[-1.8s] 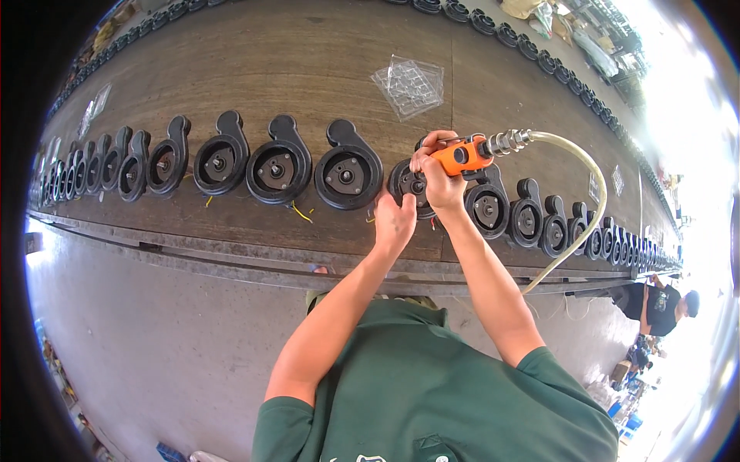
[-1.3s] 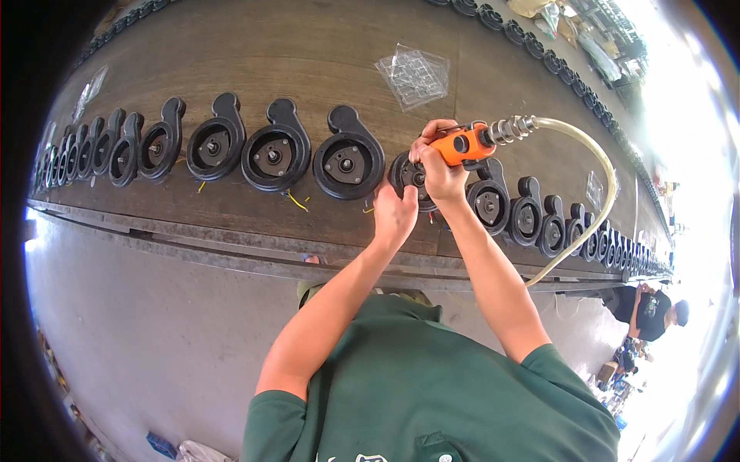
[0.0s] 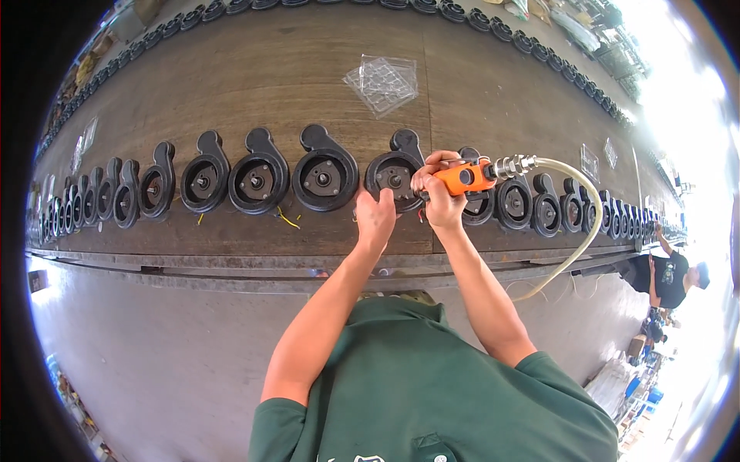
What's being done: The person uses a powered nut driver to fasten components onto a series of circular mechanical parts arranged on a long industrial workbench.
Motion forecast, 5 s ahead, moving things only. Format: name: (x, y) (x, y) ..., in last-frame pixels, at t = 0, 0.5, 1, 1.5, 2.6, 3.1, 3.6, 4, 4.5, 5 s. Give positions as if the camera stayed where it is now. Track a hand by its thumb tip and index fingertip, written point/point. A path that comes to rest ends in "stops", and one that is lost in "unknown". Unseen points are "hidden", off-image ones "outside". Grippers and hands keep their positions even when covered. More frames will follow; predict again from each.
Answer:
orange pneumatic nut driver: (466, 178) (450, 186) (536, 230) (564, 221) (531, 173) (516, 168) (514, 158) (527, 184) (520, 190) (538, 184)
left hand: (386, 189)/(373, 175) (387, 190)/(375, 177) (394, 206)/(392, 210) (451, 209)/(460, 178) (451, 209)/(447, 191) (452, 210)/(448, 195) (450, 207)/(445, 192) (450, 206)/(446, 191) (450, 205)/(446, 192) (459, 203)/(452, 181)
right hand: (427, 175)/(432, 161) (413, 184)/(416, 172) (506, 214)/(511, 198) (540, 211)/(545, 198) (503, 165)/(508, 155) (488, 166)/(493, 158) (491, 159)/(494, 152) (497, 186)/(503, 175) (489, 192)/(496, 184) (504, 183)/(506, 168)

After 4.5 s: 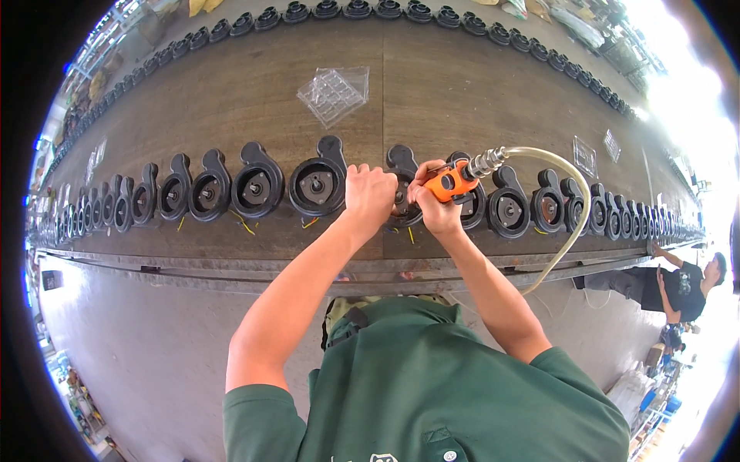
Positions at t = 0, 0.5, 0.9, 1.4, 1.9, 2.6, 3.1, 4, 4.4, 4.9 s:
orange pneumatic nut driver: (451, 181) (469, 172) (461, 153) (452, 151) (447, 151) (434, 149) (419, 159) (445, 170) (460, 183) (457, 189)
right hand: (413, 187)/(419, 177) (425, 175)/(427, 158) (428, 157)/(429, 143) (415, 159)/(419, 147) (406, 159)/(405, 142) (397, 161)/(397, 146) (382, 173)/(384, 160) (407, 178)/(407, 159) (422, 186)/(425, 171) (421, 192)/(422, 176)

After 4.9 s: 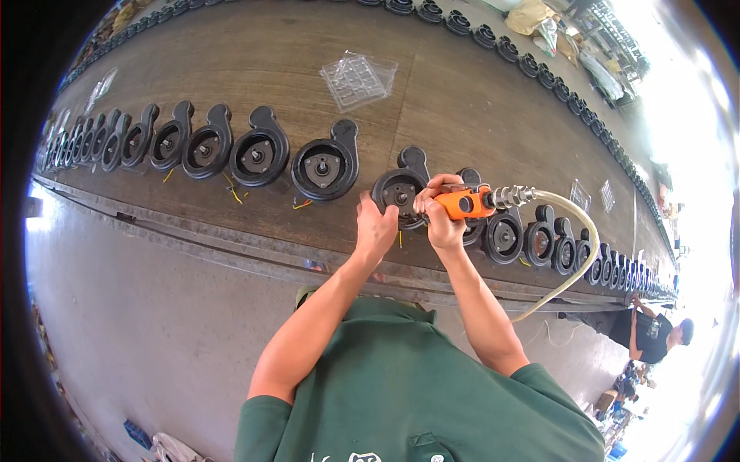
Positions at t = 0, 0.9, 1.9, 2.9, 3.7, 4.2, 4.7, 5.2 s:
orange pneumatic nut driver: (465, 204) (540, 253) (517, 225) (525, 207) (525, 213) (526, 225) (517, 226) (506, 227)
left hand: (392, 207)/(378, 194) (434, 216)/(436, 195) (440, 225)/(445, 204) (441, 224)/(439, 209) (440, 223)/(438, 206) (440, 222)/(440, 204) (441, 221)/(442, 205) (444, 236)/(442, 225)
right hand: (427, 199)/(432, 184) (508, 228)/(519, 215) (492, 212)/(501, 205) (496, 192)/(505, 186) (495, 201)/(502, 194) (499, 215)/(503, 205) (484, 216)/(494, 208) (473, 219)/(482, 215)

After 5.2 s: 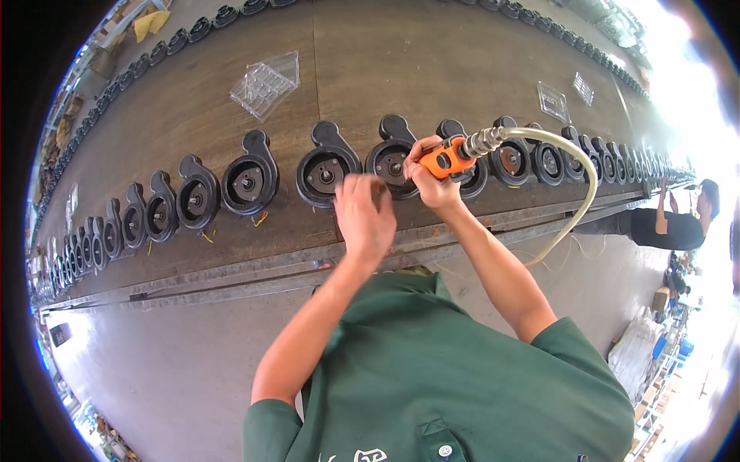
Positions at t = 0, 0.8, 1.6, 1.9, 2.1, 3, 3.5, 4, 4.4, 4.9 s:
orange pneumatic nut driver: (447, 158) (437, 124) (416, 132) (430, 127) (430, 123) (411, 128) (408, 127) (403, 124) (423, 126) (465, 124)
left hand: (388, 194)/(381, 184) (389, 181)/(373, 173) (390, 179)/(381, 180) (390, 180)/(377, 179) (391, 180)/(379, 180) (390, 180)/(383, 180) (389, 179)/(380, 178) (389, 175)/(378, 174) (389, 178)/(374, 173) (391, 181)/(379, 177)
right hand: (407, 165)/(414, 156) (400, 133)/(399, 118) (380, 141)/(383, 128) (391, 137)/(392, 122) (393, 134)/(393, 119) (374, 141)/(377, 129) (372, 144)/(375, 132) (371, 140)/(374, 133) (383, 137)/(384, 122) (427, 129)/(427, 111)

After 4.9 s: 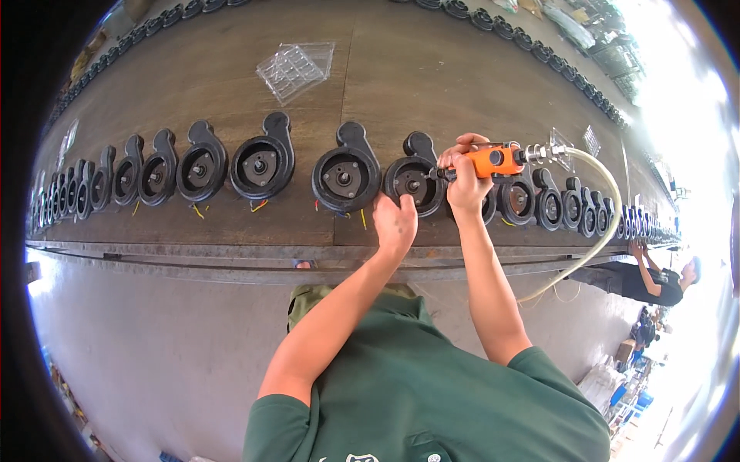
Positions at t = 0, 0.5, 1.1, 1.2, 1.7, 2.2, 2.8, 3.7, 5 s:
orange pneumatic nut driver: (493, 161) (491, 153) (479, 170) (481, 163) (493, 189) (484, 193) (478, 193) (560, 228) (528, 190)
left hand: (402, 197)/(389, 190) (400, 197)/(387, 185) (399, 196)/(387, 190) (400, 197)/(390, 190) (401, 196)/(390, 185) (400, 198)/(387, 183) (413, 200)/(414, 197) (448, 213)/(446, 195) (450, 210)/(447, 193)
right hand: (456, 156)/(460, 139) (454, 149)/(458, 137) (443, 160)/(449, 145) (447, 152)/(453, 139) (454, 181)/(460, 165) (445, 187)/(452, 173) (445, 187)/(454, 173) (537, 219)/(545, 207) (501, 182)/(509, 175)

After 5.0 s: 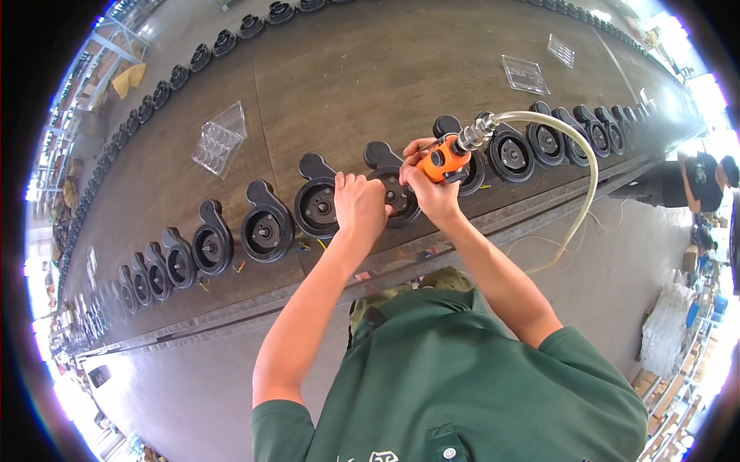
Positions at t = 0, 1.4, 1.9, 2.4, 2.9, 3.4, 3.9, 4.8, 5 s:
orange pneumatic nut driver: (445, 158) (432, 139) (415, 134) (411, 132) (443, 152) (444, 159) (444, 164) (447, 174) (430, 154)
left hand: (387, 210)/(376, 194) (390, 208)/(376, 196) (390, 206)/(377, 197) (386, 206)/(376, 197) (386, 206)/(375, 195) (386, 205)/(378, 193) (381, 199)/(378, 192) (383, 204)/(378, 198) (399, 233)/(385, 232)
right hand: (406, 166)/(410, 153) (397, 149)/(398, 137) (382, 152)/(386, 143) (382, 153)/(385, 143) (404, 171)/(406, 155) (406, 176)/(407, 161) (405, 182)/(406, 165) (405, 190)/(403, 172) (391, 172)/(388, 156)

